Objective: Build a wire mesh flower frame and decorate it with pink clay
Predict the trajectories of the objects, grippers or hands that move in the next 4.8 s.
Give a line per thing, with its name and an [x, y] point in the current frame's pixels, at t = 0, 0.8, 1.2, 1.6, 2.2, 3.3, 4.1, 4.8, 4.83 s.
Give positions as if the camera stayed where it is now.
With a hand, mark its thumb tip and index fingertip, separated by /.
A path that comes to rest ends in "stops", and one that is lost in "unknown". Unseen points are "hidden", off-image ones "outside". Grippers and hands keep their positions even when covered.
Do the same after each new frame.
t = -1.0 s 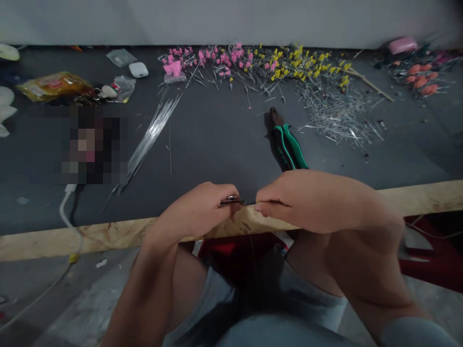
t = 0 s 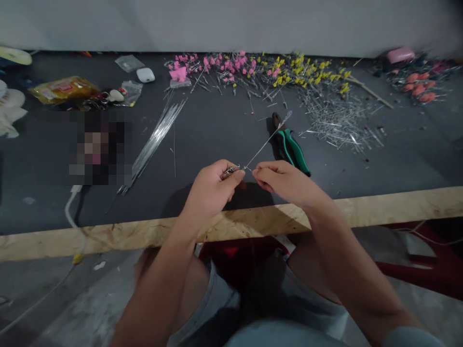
wire mesh frame with stem: [245, 169] [252, 163] [249, 154] [247, 160] [251, 162] [263, 169] [260, 158] [246, 160] [247, 161]
left hand: [245, 174]/[241, 181] [253, 166]/[252, 175] [249, 160]/[247, 166] [248, 166]/[247, 169] [254, 172]/[246, 176] [263, 173]/[257, 180] [257, 166]/[252, 170] [244, 170]/[244, 171] [245, 171]/[244, 174]
right hand: [254, 174]/[265, 188] [258, 169]/[249, 157] [251, 155]/[254, 157] [247, 154]/[257, 155] [252, 168]/[251, 168] [274, 176]/[258, 169] [262, 162]/[260, 158] [247, 155]/[248, 157] [246, 159]/[246, 155]

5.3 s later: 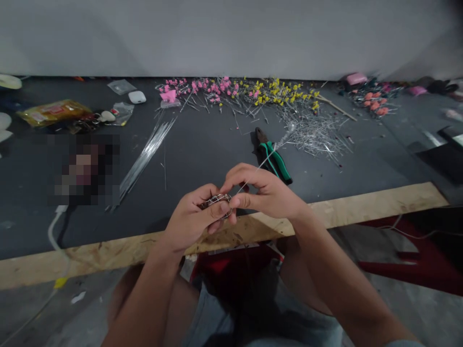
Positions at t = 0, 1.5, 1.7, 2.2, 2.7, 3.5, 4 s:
wire mesh frame with stem: [231, 197] [236, 183] [239, 187] [238, 181] [227, 175] [232, 185] [230, 188]
left hand: [232, 200]/[222, 208] [235, 188]/[233, 194] [240, 191]/[234, 199] [240, 186]/[233, 193] [224, 182]/[224, 181] [231, 190]/[226, 196] [234, 194]/[226, 201]
right hand: [230, 205]/[221, 197] [238, 183]/[241, 191] [247, 191]/[241, 193] [241, 187]/[235, 183] [226, 173]/[229, 177] [236, 189]/[223, 184] [232, 193]/[230, 188]

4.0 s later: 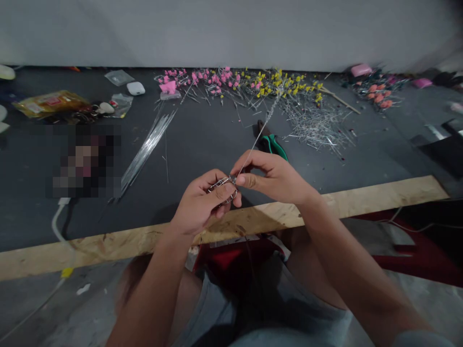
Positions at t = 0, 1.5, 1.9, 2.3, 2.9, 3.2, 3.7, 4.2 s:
wire mesh frame with stem: [234, 178] [240, 180] [232, 168] [232, 167] [235, 165] [234, 165] [225, 160] [214, 154]
green-handled pliers: [273, 145] [273, 145] [273, 145] [273, 145] [273, 145] [273, 145] [272, 146] [272, 164]
left hand: [238, 184]/[229, 192] [241, 184]/[235, 191] [235, 173]/[232, 179] [229, 173]/[230, 170] [230, 173]/[231, 167] [228, 171]/[232, 168] [226, 166]/[224, 169] [216, 159]/[213, 164]
right hand: [236, 183]/[233, 178] [242, 186]/[237, 181] [233, 170]/[237, 170] [234, 162]/[236, 165] [235, 160]/[238, 167] [233, 157]/[236, 167] [267, 159]/[275, 149] [273, 172]/[269, 170]

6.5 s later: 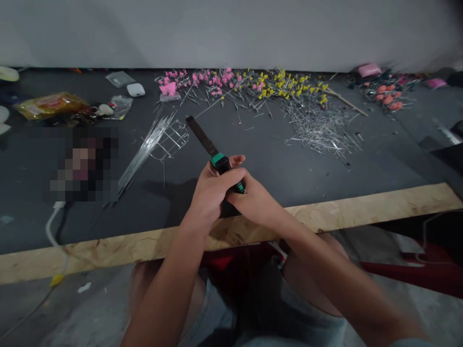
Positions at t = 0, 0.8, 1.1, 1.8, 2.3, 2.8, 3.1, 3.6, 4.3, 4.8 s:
wire mesh frame with stem: [185, 126] [213, 128] [212, 143] [211, 144] [210, 145] [208, 146] [207, 145] [206, 144] [200, 126] [205, 128]
green-handled pliers: [218, 159] [242, 153] [243, 165] [242, 168] [239, 169] [239, 168] [238, 168] [233, 169] [224, 161] [226, 162]
left hand: [242, 172]/[235, 166] [196, 136]/[204, 132] [213, 150]/[206, 141] [212, 150]/[207, 141] [209, 152]/[204, 142] [206, 152]/[201, 143] [206, 151]/[201, 141] [205, 149]/[198, 140] [248, 169]/[238, 159] [248, 171]/[237, 168]
right hand: [225, 192]/[224, 175] [247, 183]/[246, 175] [251, 193]/[254, 190] [253, 194]/[246, 182] [250, 196]/[245, 190] [251, 197]/[245, 191] [251, 196]/[245, 190] [249, 198]/[245, 193] [229, 196]/[228, 178] [227, 193]/[221, 177]

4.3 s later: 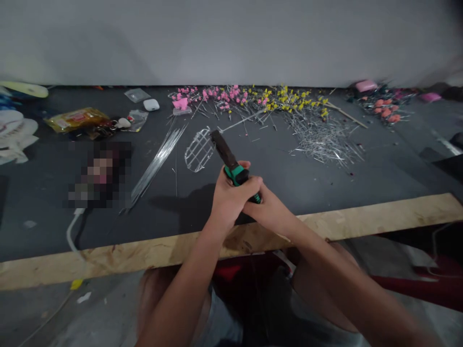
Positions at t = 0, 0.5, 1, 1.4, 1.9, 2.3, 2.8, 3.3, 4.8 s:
wire mesh frame with stem: [214, 138] [218, 140] [222, 139] [230, 155] [226, 161] [221, 150] [251, 171] stops
green-handled pliers: [235, 170] [237, 171] [244, 168] [256, 173] [255, 176] [274, 162] [258, 162] stops
left hand: [258, 178]/[248, 168] [257, 179]/[247, 176] [268, 179]/[252, 165] [229, 164]/[223, 155] [225, 165]/[218, 154] [218, 160]/[209, 149] [248, 174]/[241, 171] [253, 176]/[251, 174] [245, 185]/[241, 178]
right hand: [239, 203]/[237, 186] [237, 200]/[231, 185] [248, 201]/[249, 175] [263, 199]/[262, 191] [272, 199]/[258, 187] [281, 182]/[275, 176] [255, 183]/[255, 167] [255, 169]/[254, 172] [252, 168]/[251, 175]

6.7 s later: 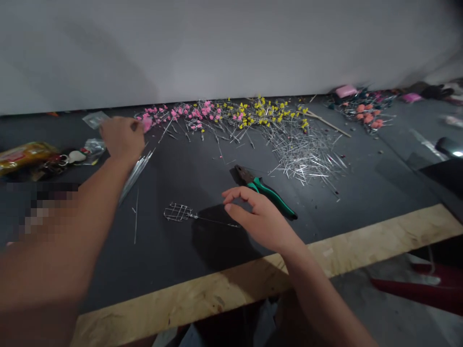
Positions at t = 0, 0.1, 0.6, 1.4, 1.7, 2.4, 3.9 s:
small bag of pink clay: [144, 120] [144, 119] [219, 222] [210, 240] [207, 247] [198, 259] [206, 238]
right hand: [229, 206]/[225, 206] [228, 202]/[225, 201] [224, 219]/[230, 214] [217, 245]/[221, 229] [212, 244]/[216, 236] [205, 262]/[212, 272] [222, 228]/[233, 220]

